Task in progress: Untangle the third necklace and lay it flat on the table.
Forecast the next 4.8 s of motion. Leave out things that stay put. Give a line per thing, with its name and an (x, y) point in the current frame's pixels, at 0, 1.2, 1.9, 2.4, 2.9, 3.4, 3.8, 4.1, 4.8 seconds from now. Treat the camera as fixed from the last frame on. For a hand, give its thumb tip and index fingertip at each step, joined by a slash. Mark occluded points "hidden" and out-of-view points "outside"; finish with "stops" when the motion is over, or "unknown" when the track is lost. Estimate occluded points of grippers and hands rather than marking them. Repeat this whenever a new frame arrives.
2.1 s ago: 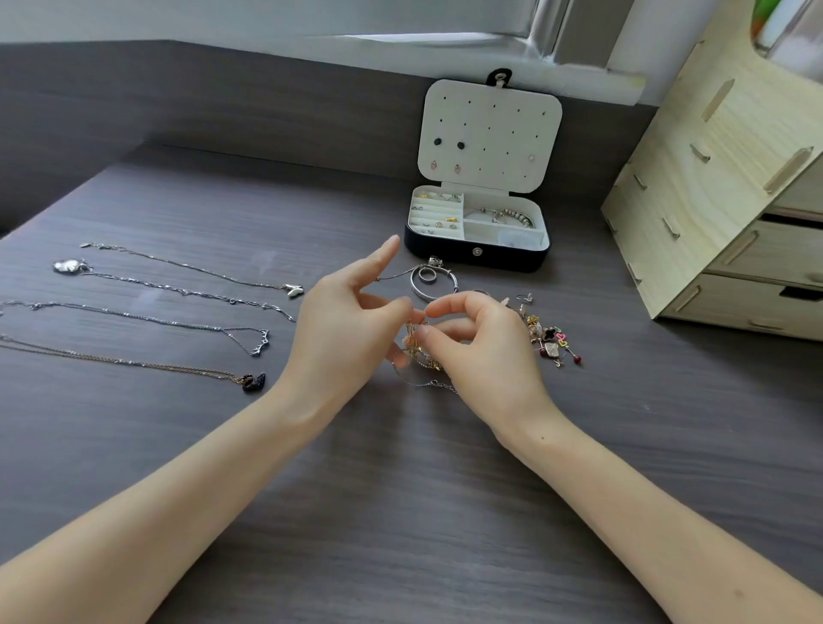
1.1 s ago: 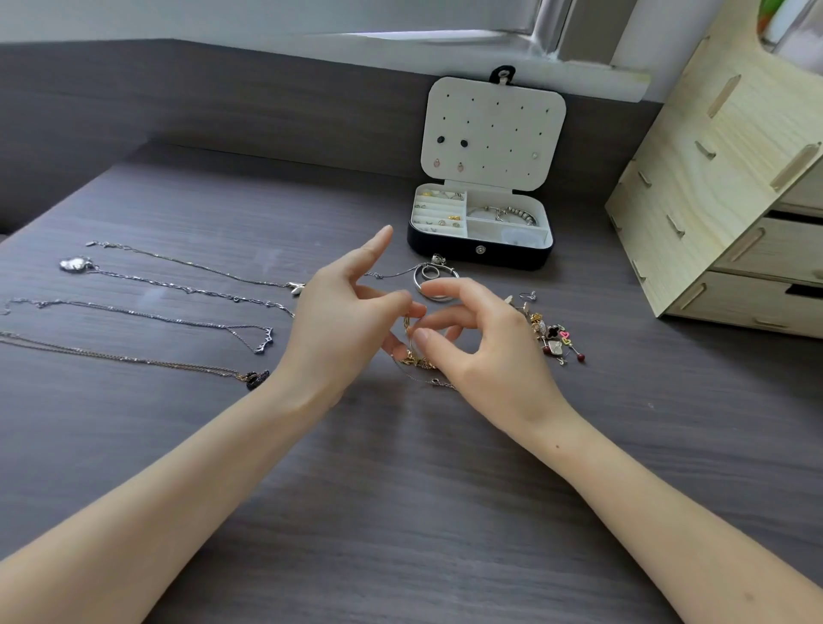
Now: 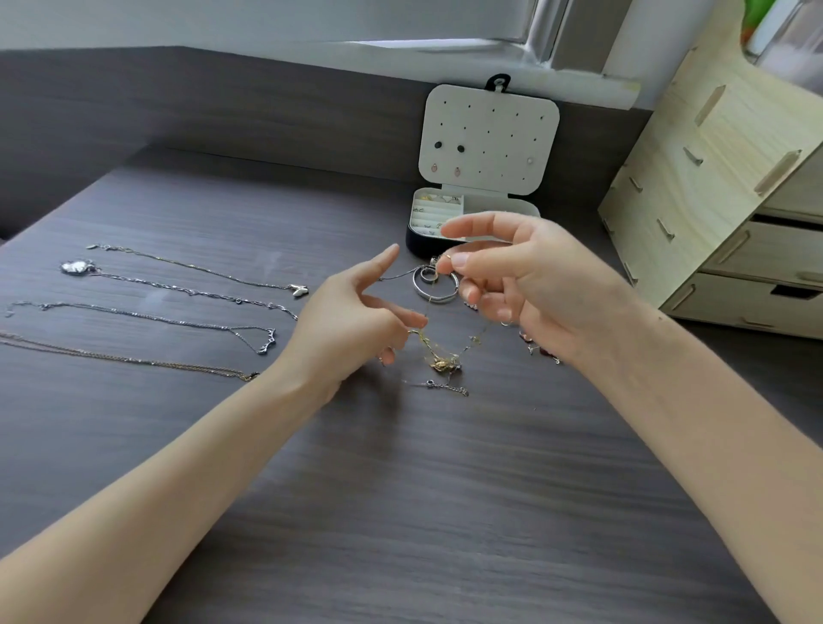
gold chain necklace: (444, 360) (603, 439) (478, 436) (511, 426) (489, 456) (484, 450) (494, 422) (481, 415) (533, 389)
thin silver chain necklace: (441, 385) (544, 424) (440, 452) (459, 443) (479, 434) (498, 425) (499, 396) (486, 379) (500, 342)
left hand: (395, 338)/(402, 242) (566, 472)/(566, 416) (438, 426)/(448, 423) (497, 457)/(507, 455) (483, 506)/(500, 518) (507, 446)/(497, 411) (489, 416)/(500, 405) (462, 381)/(473, 390) (466, 337)/(477, 339)
right hand: (445, 265)/(435, 235) (620, 326)/(576, 264) (547, 395)/(536, 366) (526, 414)/(528, 412) (486, 457)/(479, 442) (496, 391)/(498, 402) (501, 359)/(501, 375) (502, 348)/(503, 368) (505, 315)/(506, 334)

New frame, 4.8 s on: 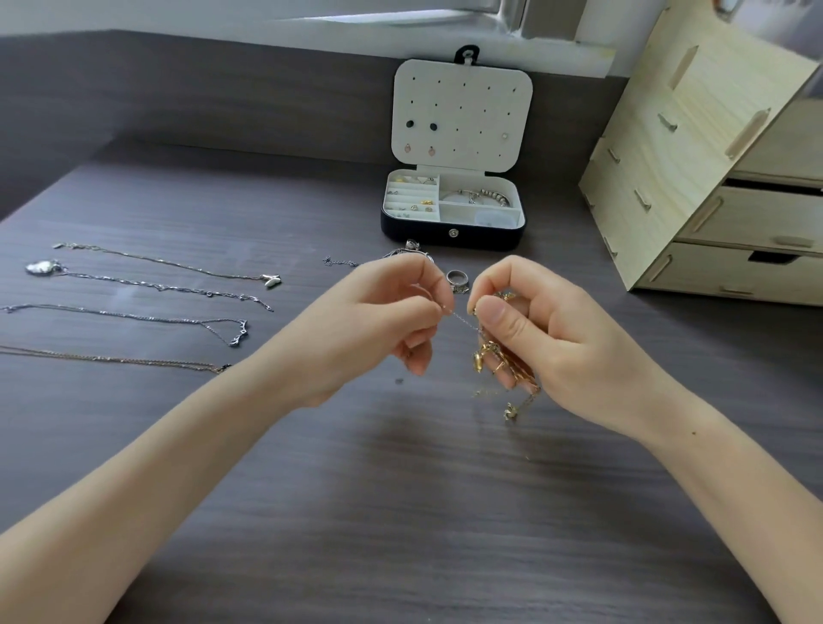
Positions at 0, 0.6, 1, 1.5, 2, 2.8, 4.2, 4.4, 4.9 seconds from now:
gold chain necklace: (499, 367) (473, 430) (463, 420) (456, 410) (441, 408) (442, 407) (457, 414) (458, 413) (448, 411)
thin silver chain necklace: (465, 322) (453, 374) (440, 366) (437, 376) (435, 376) (439, 375) stops
left hand: (431, 318)/(443, 319) (462, 390)/(448, 369) (435, 374)/(442, 376) (436, 381)/(443, 380) (434, 374)/(442, 380) (445, 360)/(446, 377) (422, 348)/(429, 346) (445, 354)/(431, 360) (436, 321)/(418, 363)
right hand: (468, 293)/(471, 313) (451, 323)/(452, 337) (453, 336)/(457, 347) (440, 360)/(453, 364) (446, 358)/(443, 372) (449, 364)/(444, 371) (454, 368)/(447, 370) (446, 377)/(457, 374) (445, 371)/(467, 365)

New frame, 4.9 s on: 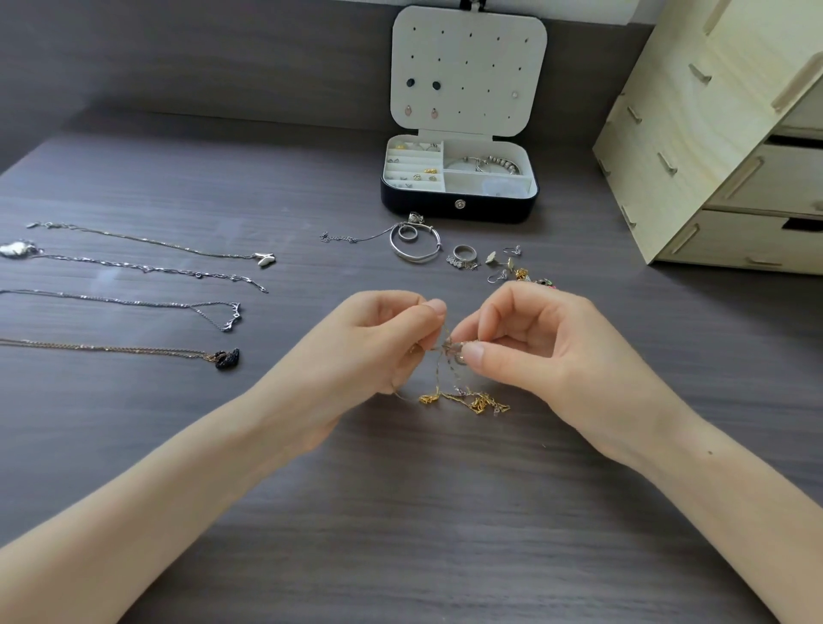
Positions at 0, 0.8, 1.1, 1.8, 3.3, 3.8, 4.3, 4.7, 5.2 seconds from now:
gold chain necklace: (460, 400) (457, 394) (462, 395) (466, 399) (433, 401) (434, 400) (432, 402) (425, 403) (435, 406)
thin silver chain necklace: (450, 355) (457, 341) (470, 342) (484, 345) (460, 347) (463, 335) (471, 341) (460, 356) (459, 372)
left hand: (445, 302)/(426, 348) (457, 353)/(415, 340) (460, 369)/(434, 347) (477, 373)/(482, 365) (445, 356)/(451, 358) (452, 340)/(448, 347) (461, 335)/(468, 351) (461, 349)/(468, 357) (466, 350)/(466, 364)
right hand: (455, 356)/(482, 350) (486, 322)/(490, 296) (487, 308)/(492, 285) (489, 304)/(486, 327) (461, 352)/(464, 357) (479, 342)/(473, 352) (475, 341)/(467, 356) (470, 333)/(471, 325) (479, 335)/(481, 345)

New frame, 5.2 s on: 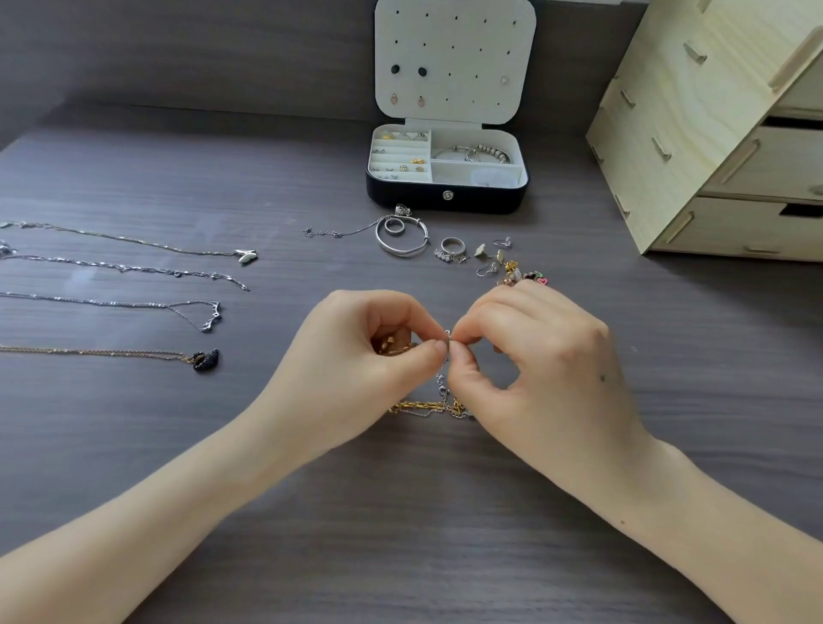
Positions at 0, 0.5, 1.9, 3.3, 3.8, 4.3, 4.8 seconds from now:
gold chain necklace: (418, 407) (410, 405) (397, 403) (391, 405) (394, 401) (407, 400) (408, 400)
thin silver chain necklace: (444, 371) (443, 367) (430, 350) (433, 339) (452, 320) (427, 371) (442, 351)
left hand: (450, 348)/(450, 362) (445, 361)/(428, 367) (415, 328)/(416, 332) (426, 303)/(438, 342) (420, 340)/(420, 345) (425, 318)/(422, 327) (421, 300)/(413, 322)
right hand: (463, 332)/(466, 342) (453, 343)/(460, 360) (458, 358)/(453, 368) (467, 308)/(466, 315) (494, 294)/(501, 299) (414, 359)/(414, 337) (453, 320)/(452, 328)

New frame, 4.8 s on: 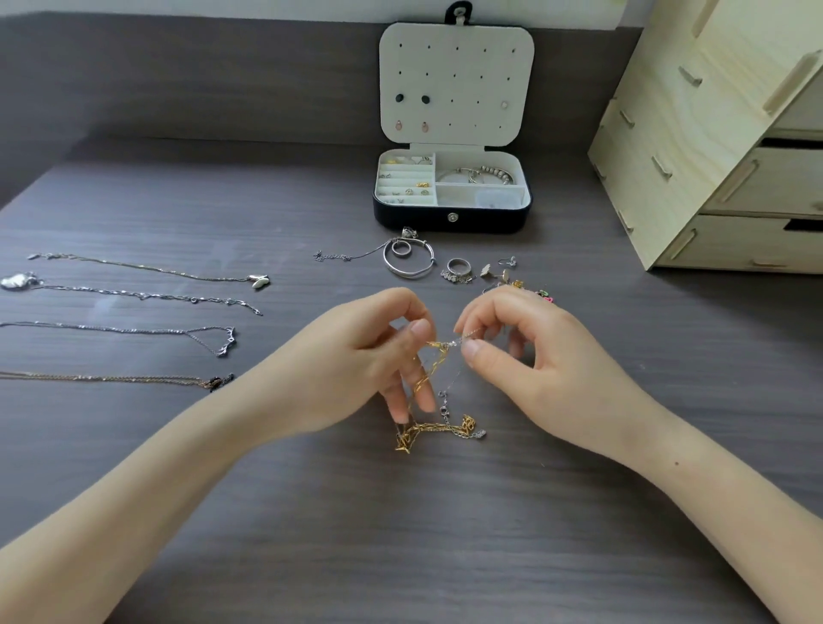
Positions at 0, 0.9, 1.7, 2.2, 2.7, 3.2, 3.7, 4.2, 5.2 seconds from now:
gold chain necklace: (418, 422) (412, 393) (422, 391) (411, 417) (440, 401) (422, 406) (458, 381) (433, 402) (459, 372)
thin silver chain necklace: (450, 373) (466, 382) (450, 405) (489, 444) (498, 464) (486, 436) (497, 441) (487, 421) (496, 440)
left hand: (428, 323)/(421, 345) (452, 305)/(436, 293) (376, 432)/(434, 438) (307, 426)/(346, 463) (449, 407)/(429, 398) (413, 382)/(407, 393) (471, 387)/(464, 373) (454, 361)/(459, 372) (455, 372)/(457, 379)
right hand: (460, 343)/(459, 350) (462, 335)/(470, 341) (459, 393)/(465, 399) (537, 486)/(543, 492) (508, 447)/(507, 445) (477, 355)/(487, 360) (484, 340)/(486, 349) (485, 319)/(492, 331) (474, 364)/(487, 377)

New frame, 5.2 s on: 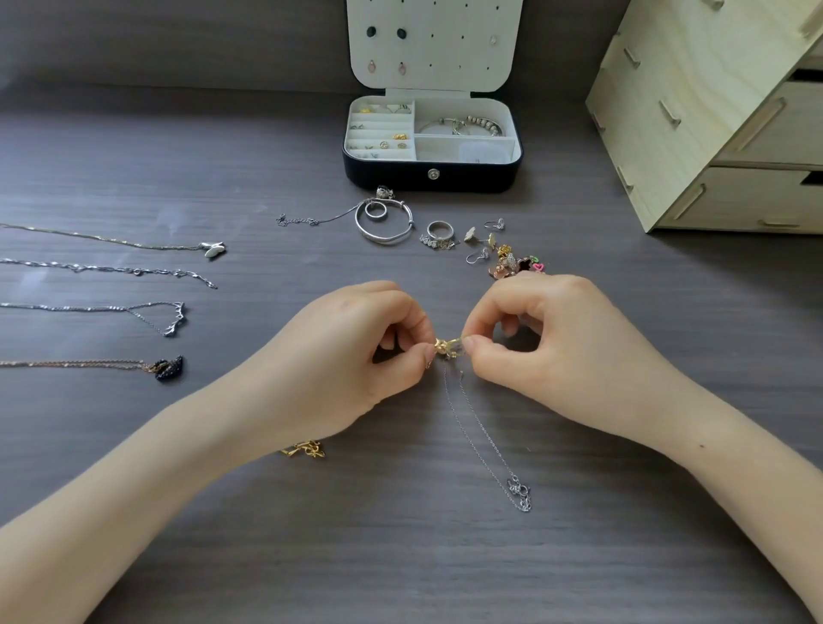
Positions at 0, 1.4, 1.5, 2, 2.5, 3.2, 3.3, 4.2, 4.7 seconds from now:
gold chain necklace: (437, 350) (434, 348) (370, 390) (354, 401) (458, 362) (410, 373) (363, 395) (356, 399) (354, 400)
thin silver chain necklace: (478, 425) (476, 422) (476, 423) (477, 421) (479, 421) (480, 427) (479, 422) (468, 415) (451, 393)
left hand: (433, 350)/(435, 358) (435, 332)/(441, 349) (443, 327)/(439, 342) (442, 328)/(450, 334) (440, 362)/(433, 363) (436, 331)/(439, 342) (435, 326)/(438, 338) (442, 332)/(454, 337) (381, 327)/(396, 323)
right hand: (454, 341)/(469, 356) (462, 346)/(471, 356) (462, 356)/(470, 367) (437, 341)/(423, 347) (447, 333)/(458, 359) (454, 335)/(465, 366) (459, 334)/(468, 365) (444, 328)/(449, 339) (418, 274)/(410, 280)

